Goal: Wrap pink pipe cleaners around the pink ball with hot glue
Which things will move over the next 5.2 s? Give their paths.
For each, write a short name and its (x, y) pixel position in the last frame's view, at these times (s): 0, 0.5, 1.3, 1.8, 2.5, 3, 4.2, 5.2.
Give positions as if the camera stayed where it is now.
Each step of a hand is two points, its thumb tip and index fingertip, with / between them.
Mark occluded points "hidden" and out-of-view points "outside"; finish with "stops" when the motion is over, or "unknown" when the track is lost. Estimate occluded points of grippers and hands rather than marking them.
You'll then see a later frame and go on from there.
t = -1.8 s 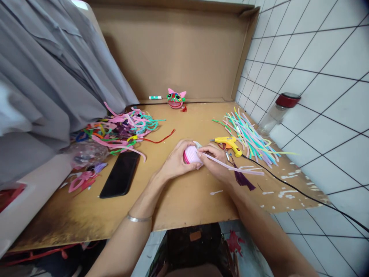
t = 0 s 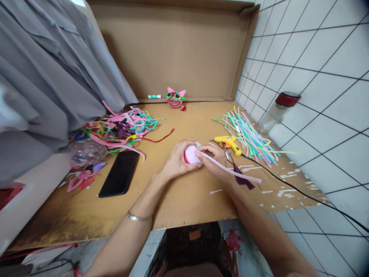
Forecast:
pink pipe cleaner strip: (228, 170) (228, 170) (228, 170) (228, 170) (207, 156) (170, 128) (173, 129) (172, 131)
yellow hot glue gun: (229, 142) (229, 142) (229, 142) (229, 142) (225, 140) (229, 137) (215, 135) (215, 135)
left hand: (201, 166)/(196, 146) (201, 165)/(197, 146) (201, 165)/(196, 145) (202, 167)/(197, 146) (197, 159)/(190, 140) (195, 157)/(188, 142) (196, 163)/(192, 145) (197, 164)/(193, 146)
right hand: (197, 153)/(195, 152) (197, 153)/(196, 153) (198, 153)/(197, 154) (197, 153)/(196, 153) (222, 142)/(235, 143) (227, 140)/(233, 140) (216, 142)/(220, 136) (217, 142)/(221, 138)

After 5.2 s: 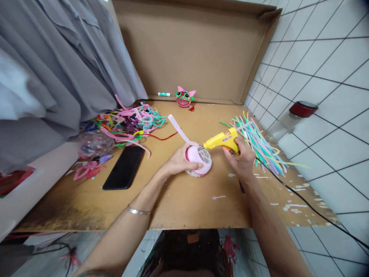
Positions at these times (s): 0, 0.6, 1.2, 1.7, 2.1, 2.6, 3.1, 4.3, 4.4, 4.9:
yellow hot glue gun: (224, 140) (224, 140) (224, 140) (224, 140) (225, 139) (224, 140) (224, 139) (238, 142) (237, 143) (232, 146)
right hand: (224, 147)/(229, 143) (224, 147)/(229, 142) (224, 147)/(229, 142) (224, 147)/(229, 141) (225, 147)/(230, 141) (225, 147)/(229, 142) (225, 147)/(229, 141) (235, 146)/(242, 147) (235, 146)/(242, 147) (223, 143)/(228, 132)

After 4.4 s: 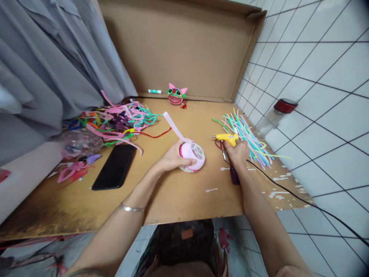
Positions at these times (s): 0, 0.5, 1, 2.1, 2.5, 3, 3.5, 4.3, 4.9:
pink pipe cleaner strip: (174, 127) (179, 129) (223, 136) (224, 158) (224, 159) (224, 160) (223, 160) (224, 164) (223, 165)
left hand: (195, 163)/(192, 144) (196, 163)/(193, 144) (195, 162)/(193, 144) (195, 162)/(192, 144) (196, 163)/(192, 144) (196, 157)/(192, 144) (192, 149)/(192, 144) (189, 145)/(191, 144) (190, 146)/(191, 144)
right hand: (226, 142)/(233, 143) (215, 139)/(219, 127) (201, 140)/(195, 141) (200, 154)/(198, 156) (199, 154)/(197, 158) stops

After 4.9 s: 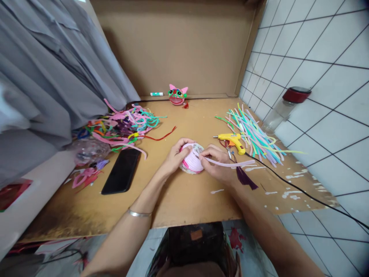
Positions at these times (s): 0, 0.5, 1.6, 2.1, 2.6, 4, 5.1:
pink pipe cleaner strip: (228, 165) (228, 165) (227, 166) (227, 166) (227, 166) (218, 180) (219, 179)
right hand: (201, 157)/(200, 160) (201, 157)/(200, 161) (201, 157)/(199, 161) (201, 158)/(199, 161) (200, 157)/(199, 161) (196, 161)/(192, 158) (196, 159)/(193, 158)

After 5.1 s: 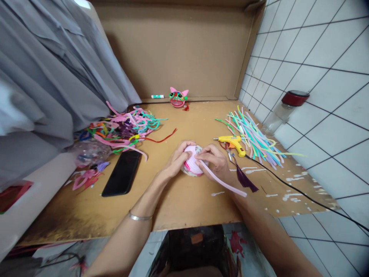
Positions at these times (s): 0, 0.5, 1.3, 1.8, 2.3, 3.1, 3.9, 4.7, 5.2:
pink pipe cleaner strip: (220, 181) (220, 180) (223, 180) (222, 177) (222, 175) (217, 175) (223, 170) stops
left hand: (190, 154)/(195, 147) (192, 153)/(195, 143) (193, 160)/(199, 148) (204, 172)/(200, 147) (205, 169)/(200, 149) stops
right hand: (197, 161)/(193, 160) (198, 161)/(193, 159) (199, 159)/(194, 157) (200, 157)/(197, 156) (202, 156)/(198, 154) (203, 157)/(200, 154) (204, 156)/(201, 156) stops

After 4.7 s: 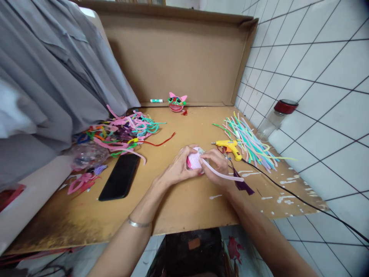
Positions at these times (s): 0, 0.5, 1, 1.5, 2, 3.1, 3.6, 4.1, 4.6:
pink wrapped ball: (195, 160) (195, 160) (195, 161) (195, 160) (195, 160) (196, 162) (196, 161) (194, 164) (195, 169)
pink pipe cleaner strip: (220, 174) (220, 176) (220, 175) (220, 175) (220, 175) (218, 178) (212, 176) (200, 145) (189, 139)
left hand: (202, 172)/(197, 154) (202, 172)/(198, 155) (203, 175)/(197, 155) (202, 173)/(196, 153) (201, 173)/(197, 151) (201, 185)/(199, 152) (202, 175)/(198, 150) (200, 175)/(196, 153) (195, 179)/(196, 158)

